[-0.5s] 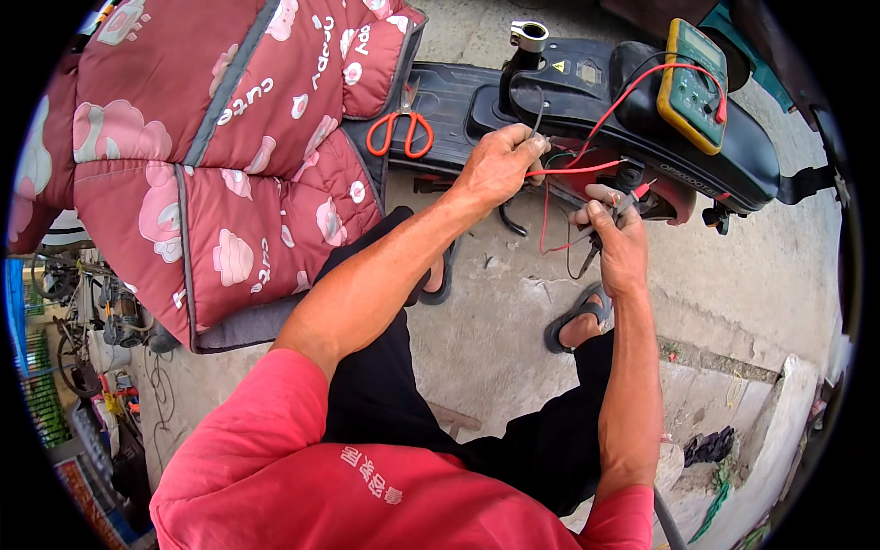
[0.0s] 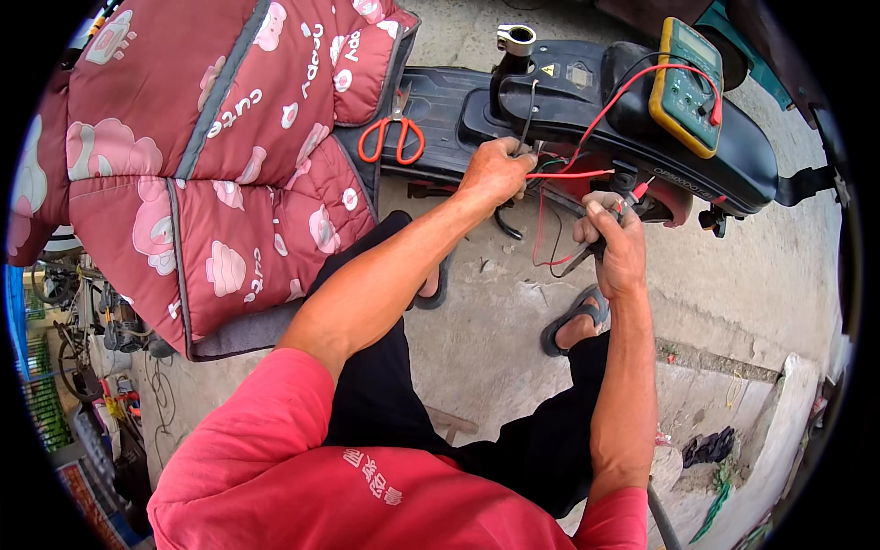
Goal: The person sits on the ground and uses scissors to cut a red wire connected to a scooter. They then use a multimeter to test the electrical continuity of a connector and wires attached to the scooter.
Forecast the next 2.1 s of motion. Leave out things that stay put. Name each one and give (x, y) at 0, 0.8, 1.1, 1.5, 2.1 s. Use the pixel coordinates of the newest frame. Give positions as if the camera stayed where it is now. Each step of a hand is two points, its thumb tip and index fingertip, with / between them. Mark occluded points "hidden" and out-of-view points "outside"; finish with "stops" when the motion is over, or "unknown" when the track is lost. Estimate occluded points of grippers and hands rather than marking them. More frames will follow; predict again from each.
short red and black wire pigtail: (542, 175) (547, 195) (551, 192) (565, 180) (536, 76)
red and black multimeter probes: (616, 214) (616, 204) (591, 203) (600, 207) (614, 212)
left hand: (533, 160)/(529, 160) (546, 166)/(541, 169) (555, 166)/(549, 172) (549, 161)/(547, 146) (522, 75)/(513, 73)
right hand: (594, 204)/(586, 204) (595, 188)/(586, 178) (584, 180)/(573, 169) (601, 183)/(591, 171) (612, 193)/(602, 180)

